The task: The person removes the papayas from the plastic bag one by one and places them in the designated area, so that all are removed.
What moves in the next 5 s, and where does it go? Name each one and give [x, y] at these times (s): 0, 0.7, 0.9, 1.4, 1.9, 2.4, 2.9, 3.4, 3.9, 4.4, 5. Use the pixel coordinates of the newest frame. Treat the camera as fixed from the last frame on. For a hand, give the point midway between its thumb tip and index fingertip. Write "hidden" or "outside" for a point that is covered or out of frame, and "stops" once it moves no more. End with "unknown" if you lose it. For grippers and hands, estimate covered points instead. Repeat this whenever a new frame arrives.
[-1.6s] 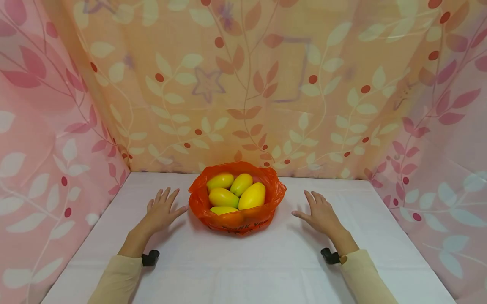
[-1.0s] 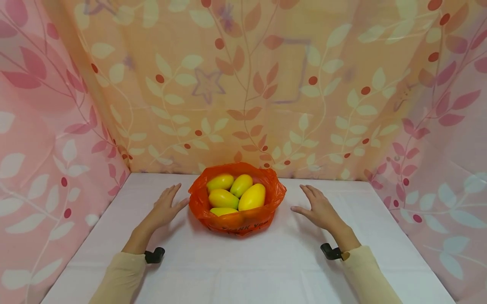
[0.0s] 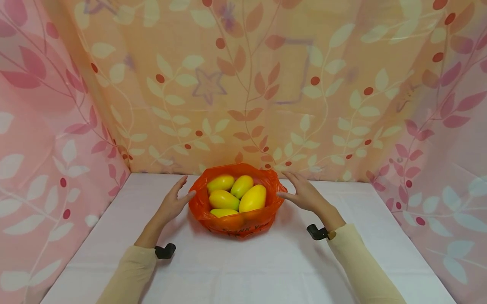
large yellow papaya: [253, 198] [253, 198] [253, 198] [253, 198] [253, 198] [250, 203] [249, 204] [249, 204] [250, 202] [251, 196] [258, 186]
left hand: [189, 184] [198, 182] [201, 183] [202, 184] [206, 186] [207, 188] [206, 189] [201, 188] stops
right hand: [278, 184] [259, 181] [254, 183] [248, 195] [248, 203] [245, 205] [247, 205] [245, 204] [246, 201] [247, 195] [253, 185]

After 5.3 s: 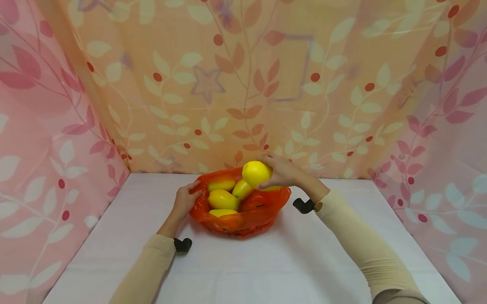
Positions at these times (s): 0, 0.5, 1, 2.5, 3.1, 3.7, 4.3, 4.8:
large yellow papaya: [262, 177] [277, 169] [290, 166] [306, 180] [305, 189] [304, 191] stops
right hand: [255, 174] [270, 165] [283, 162] [300, 174] [298, 182] stops

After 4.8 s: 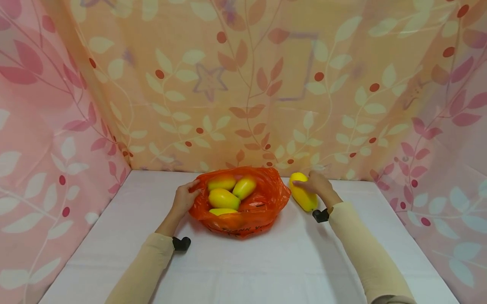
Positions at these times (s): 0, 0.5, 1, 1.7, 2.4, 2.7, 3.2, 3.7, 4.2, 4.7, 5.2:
right hand: [301, 183] [303, 178] [295, 166] [272, 165] [249, 177] [236, 186] [224, 204] [222, 214] [221, 219] [223, 218] [227, 207]

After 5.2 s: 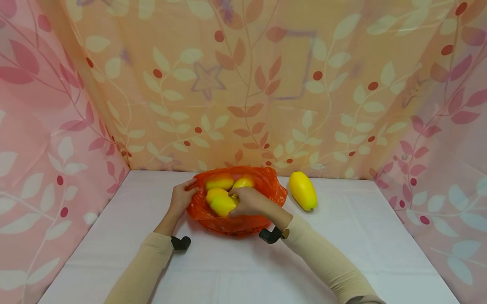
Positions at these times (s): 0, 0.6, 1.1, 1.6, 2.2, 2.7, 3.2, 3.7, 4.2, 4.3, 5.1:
small yellow-green papaya: [227, 207] [237, 194] [247, 186] [258, 177] [279, 165] [299, 164] [315, 168] [322, 177] [321, 184] stops
right hand: [226, 207] [235, 192] [246, 185] [257, 175] [279, 164] [302, 163] [317, 167] [324, 175] [324, 184] stops

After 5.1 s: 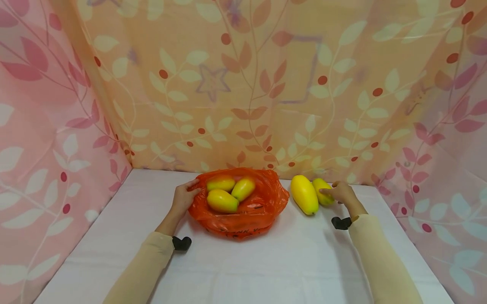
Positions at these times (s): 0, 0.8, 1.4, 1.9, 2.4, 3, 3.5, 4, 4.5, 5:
right hand: [328, 190] [323, 173] [301, 162] [270, 160] [244, 170] [225, 186] [216, 196] [215, 199] [216, 200] [218, 194]

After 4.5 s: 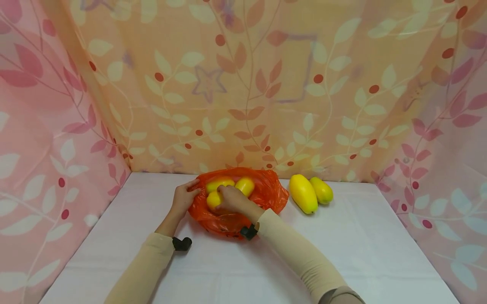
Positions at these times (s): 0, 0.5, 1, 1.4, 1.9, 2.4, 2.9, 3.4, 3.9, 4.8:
plump yellow papaya with green tip: [220, 202] [222, 199] [226, 191] [234, 183] [248, 172] [265, 163] [283, 161] [295, 159] [307, 161] [326, 166]
right hand: [215, 201] [217, 196] [221, 189] [229, 178] [243, 167] [261, 158] [280, 155] [294, 153] [306, 154] [325, 160]

